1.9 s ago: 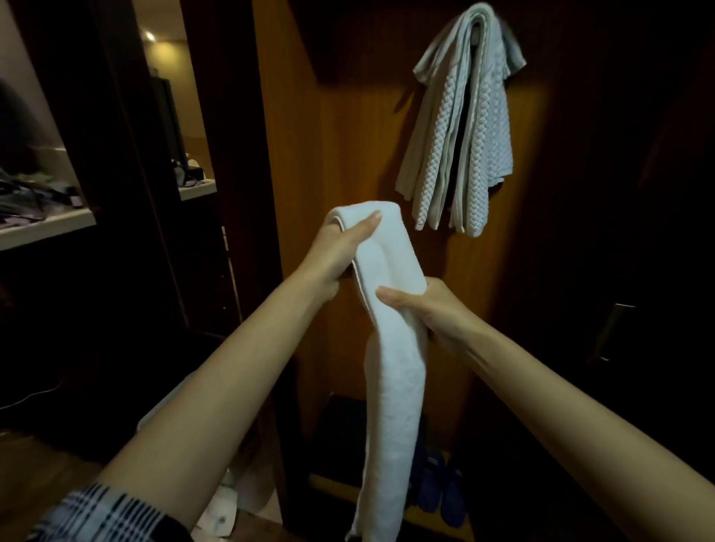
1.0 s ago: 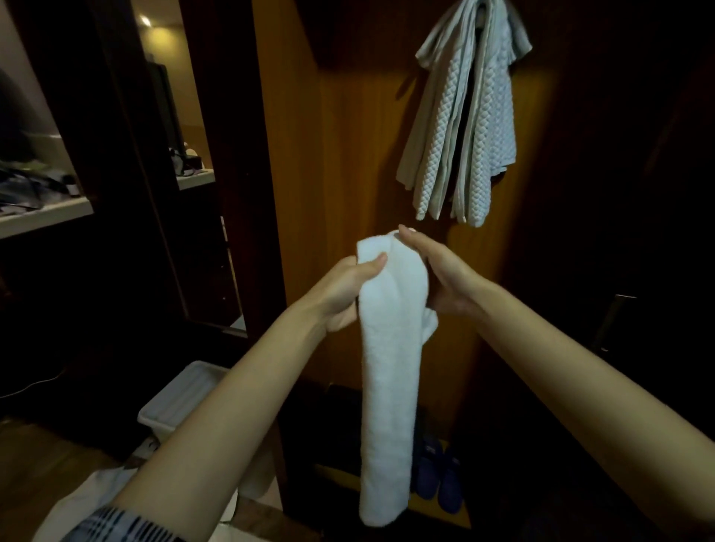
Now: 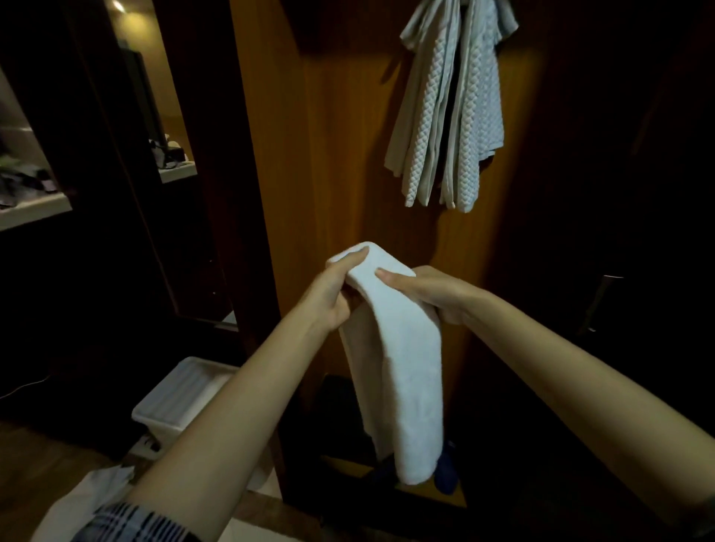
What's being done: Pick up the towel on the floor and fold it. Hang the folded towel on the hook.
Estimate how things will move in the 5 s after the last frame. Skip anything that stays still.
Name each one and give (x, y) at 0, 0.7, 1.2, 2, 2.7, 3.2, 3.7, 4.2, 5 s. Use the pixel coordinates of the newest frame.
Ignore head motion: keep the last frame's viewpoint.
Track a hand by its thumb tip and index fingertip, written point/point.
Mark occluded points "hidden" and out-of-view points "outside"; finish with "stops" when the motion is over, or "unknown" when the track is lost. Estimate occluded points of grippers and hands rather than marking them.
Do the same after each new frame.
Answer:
smooth white towel: (397, 318) (360, 267) (327, 210) (358, 163) outside outside outside outside (457, 59)
left hand: (371, 251)/(366, 256) (333, 225)/(331, 234) (357, 212)/(352, 229) (373, 159)/(368, 168) outside/(388, 12) outside (411, 16)/(426, 42) (418, 75)/(404, 59) (426, 171)/(430, 176)
right hand: (374, 272)/(376, 298) (401, 365)/(385, 361) (436, 343)/(394, 369) (418, 166)/(393, 179) outside outside (519, 6)/(503, 26) (489, 60)/(519, 24) (440, 162)/(458, 115)

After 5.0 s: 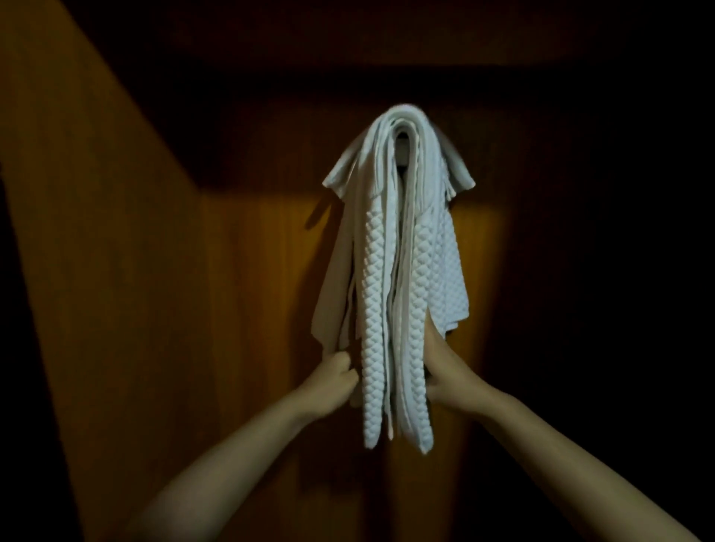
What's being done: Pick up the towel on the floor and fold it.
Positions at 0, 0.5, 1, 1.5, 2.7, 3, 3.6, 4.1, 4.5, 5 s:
left hand: (361, 369)/(368, 382) outside/(285, 532) unknown
right hand: (380, 373)/(405, 293) outside outside unknown

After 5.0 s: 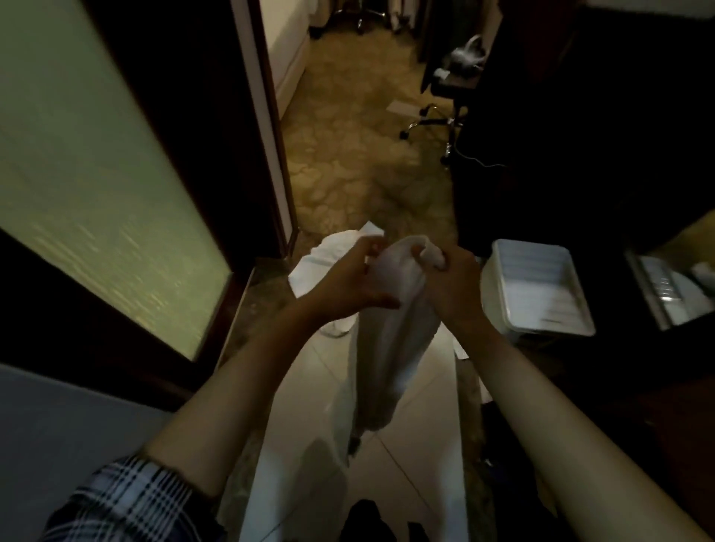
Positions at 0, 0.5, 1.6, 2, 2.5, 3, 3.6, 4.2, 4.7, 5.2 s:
textured white towel with embossed logo: (391, 330) (561, 351) outside outside outside outside outside outside outside outside
left hand: (404, 300)/(392, 243) (545, 306)/(547, 312) outside outside outside outside outside outside unknown
right hand: (420, 248)/(413, 260) outside outside outside outside outside outside outside outside outside

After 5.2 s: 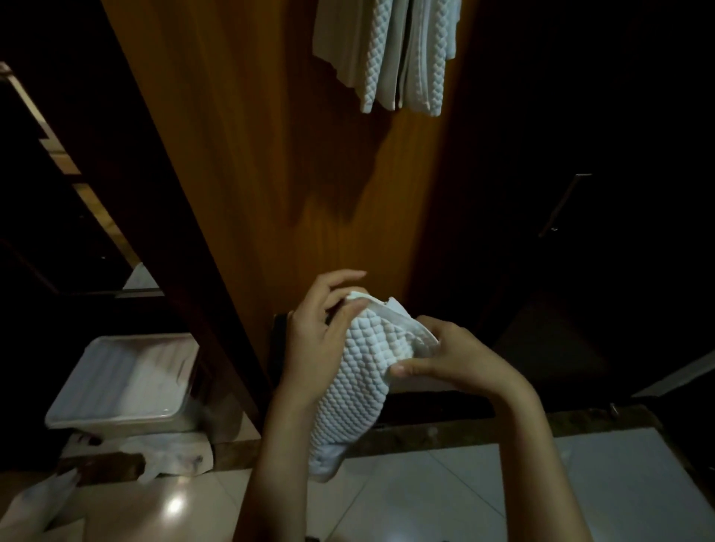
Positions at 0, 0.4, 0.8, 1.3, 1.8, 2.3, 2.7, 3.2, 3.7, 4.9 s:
textured white towel with embossed logo: (357, 374) (346, 370) (347, 371) (345, 361) (331, 361) (343, 377) (340, 391) (310, 391) (353, 408) (342, 425)
left hand: (362, 296)/(369, 271) (310, 288)/(311, 273) (272, 282)/(265, 275) (288, 289)/(286, 284) (248, 286)/(239, 282) (248, 318)/(244, 313) (275, 318)/(272, 312) (265, 298)/(262, 294) (323, 296)/(319, 289) (357, 337)/(315, 263)
right hand: (387, 371)/(395, 341) (413, 363)/(420, 352) (419, 317)/(421, 302) (439, 303)/(437, 295) (414, 291)/(429, 298) (416, 304)/(418, 285) (429, 389)/(384, 372) (354, 392)/(357, 395) (333, 320)/(316, 311) (346, 314)/(363, 294)

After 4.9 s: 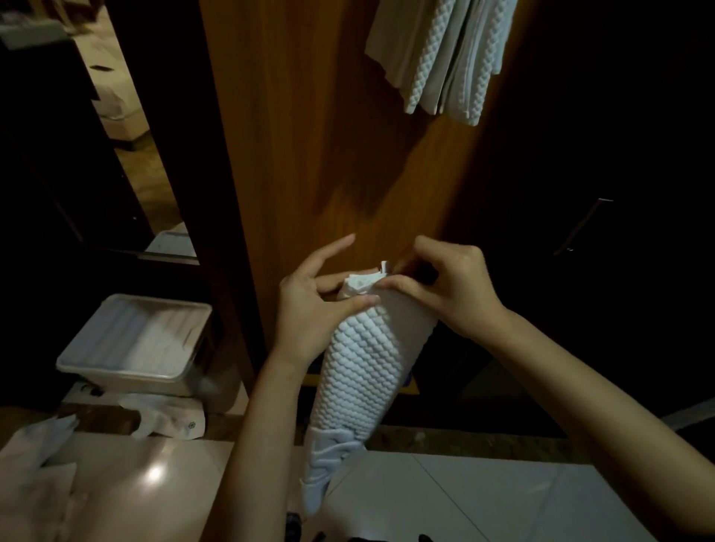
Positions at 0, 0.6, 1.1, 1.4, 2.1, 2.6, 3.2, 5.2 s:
textured white towel with embossed logo: (360, 374) (369, 322) (400, 229) (420, 197) (422, 188) (429, 178) (405, 202) hidden
left hand: (383, 302)/(357, 230) (375, 246)/(358, 197) (382, 224)/(384, 206) (420, 139)/(427, 130) outside (439, 22)/(460, 49) (414, 24)/(413, 54) unknown
right hand: (377, 279)/(393, 266) (394, 246)/(392, 231) (434, 58)/(430, 61) outside (437, 101)/(444, 77) (457, 8)/(440, 32) (422, 134)/(441, 115) unknown

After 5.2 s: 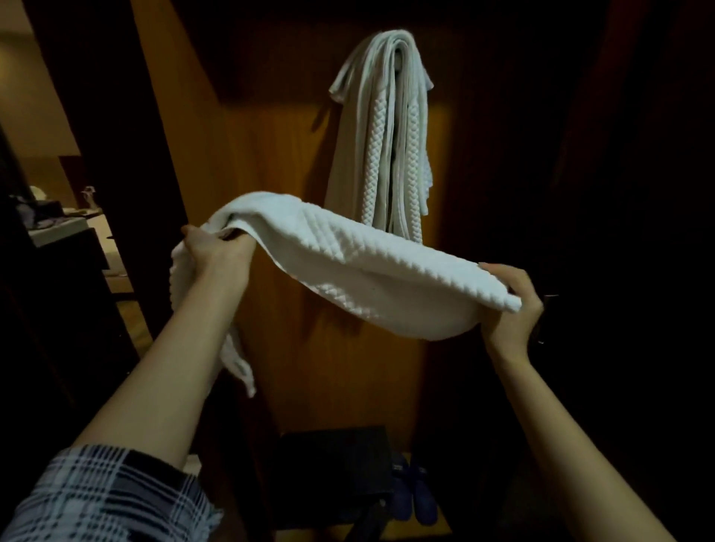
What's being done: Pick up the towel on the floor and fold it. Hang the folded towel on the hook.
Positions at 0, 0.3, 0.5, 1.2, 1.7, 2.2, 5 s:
textured white towel with embossed logo: hidden (297, 280) (300, 287) (350, 314) (373, 321) (371, 273) (393, 37)

